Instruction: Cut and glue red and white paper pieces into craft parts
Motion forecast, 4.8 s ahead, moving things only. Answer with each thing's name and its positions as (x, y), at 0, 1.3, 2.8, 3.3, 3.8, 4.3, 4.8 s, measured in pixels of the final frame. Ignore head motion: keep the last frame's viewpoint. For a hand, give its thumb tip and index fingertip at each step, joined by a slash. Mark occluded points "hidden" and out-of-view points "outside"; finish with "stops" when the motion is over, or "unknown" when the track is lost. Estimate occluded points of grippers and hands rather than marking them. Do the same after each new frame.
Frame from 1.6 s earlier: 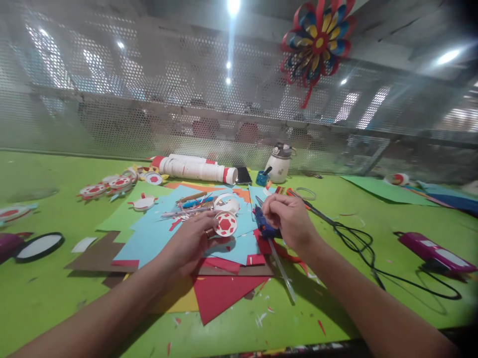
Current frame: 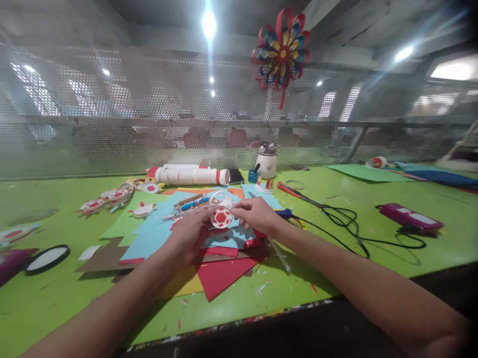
red and white paper wheel: (220, 218) (205, 204) (220, 206) (226, 210) stops
left hand: (219, 208)/(226, 207) (202, 198)/(205, 198) (217, 204)/(218, 205) (219, 206)/(225, 204) (213, 198)/(224, 203) (225, 219)/(227, 208) (218, 206)/(223, 208)
right hand: (230, 211)/(231, 217) (252, 183)/(253, 178) (228, 219)/(226, 191) (222, 226)/(221, 199) (223, 227)/(222, 203) (223, 228)/(220, 204) (225, 227)/(221, 200)

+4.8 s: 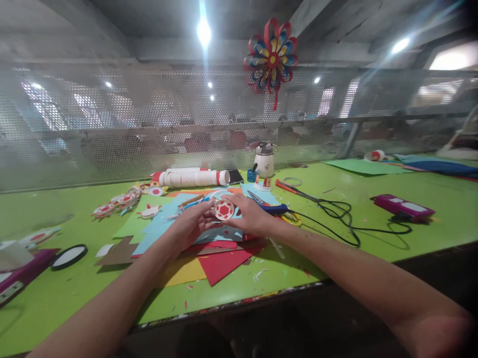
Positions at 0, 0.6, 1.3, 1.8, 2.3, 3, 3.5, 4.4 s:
red and white paper wheel: (224, 210) (223, 212) (219, 218) (220, 213) (223, 211) (223, 206) (209, 198) (208, 199)
blue hot glue gun: (272, 209) (272, 209) (272, 209) (272, 209) (272, 209) (272, 209) (272, 209) (260, 205)
left hand: (216, 203)/(221, 205) (226, 214)/(223, 206) (225, 212)/(219, 212) (223, 210)/(221, 208) (220, 212)/(220, 206) (229, 212)/(225, 196) (206, 193)/(210, 191) (206, 196)/(209, 193)
right hand: (224, 223)/(219, 198) (221, 226)/(217, 203) (217, 233)/(211, 207) (218, 226)/(215, 203) (220, 222)/(220, 202) (223, 222)/(217, 191) (252, 176)/(253, 176) (264, 213)/(263, 206)

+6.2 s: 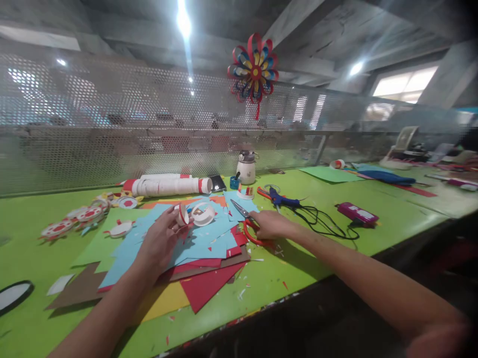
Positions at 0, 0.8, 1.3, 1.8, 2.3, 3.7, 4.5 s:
red and white paper wheel: (182, 215) (193, 220) (172, 200) (172, 204) (172, 202) (183, 213) (182, 211)
scissors with red and yellow handles: (249, 221) (245, 182) (238, 219) (233, 219) (225, 224) (219, 228) (226, 224)
left hand: (184, 211)/(183, 210) (190, 212)/(199, 213) (177, 204)/(169, 185) (181, 213)/(167, 183) (158, 196)/(178, 190) (178, 203)/(188, 200) (181, 206)/(183, 198)
right hand: (254, 229)/(253, 222) (249, 202)/(243, 188) (245, 236)/(241, 225) (246, 244)/(244, 236) (235, 240)/(233, 244) (230, 231)/(228, 245) (231, 235)/(231, 238)

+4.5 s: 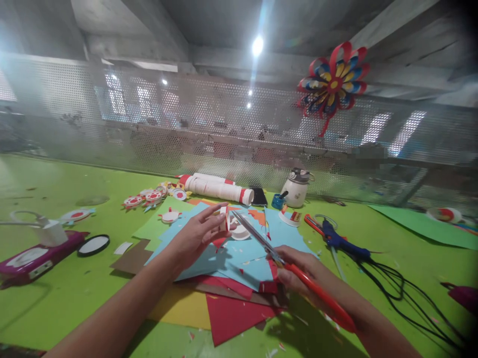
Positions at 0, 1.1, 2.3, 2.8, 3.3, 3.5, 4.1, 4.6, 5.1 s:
left hand: (225, 216)/(228, 206) (232, 223)/(231, 207) (227, 226)/(227, 209) (227, 227)/(224, 208) (229, 228)/(224, 210) stops
right hand: (275, 271)/(272, 271) (280, 269)/(273, 261) (273, 267)/(276, 262) (276, 274)/(275, 264) (275, 277)/(275, 263) (277, 277)/(275, 263) (277, 278)/(277, 264) (275, 279)/(278, 267) (276, 279)/(275, 263)

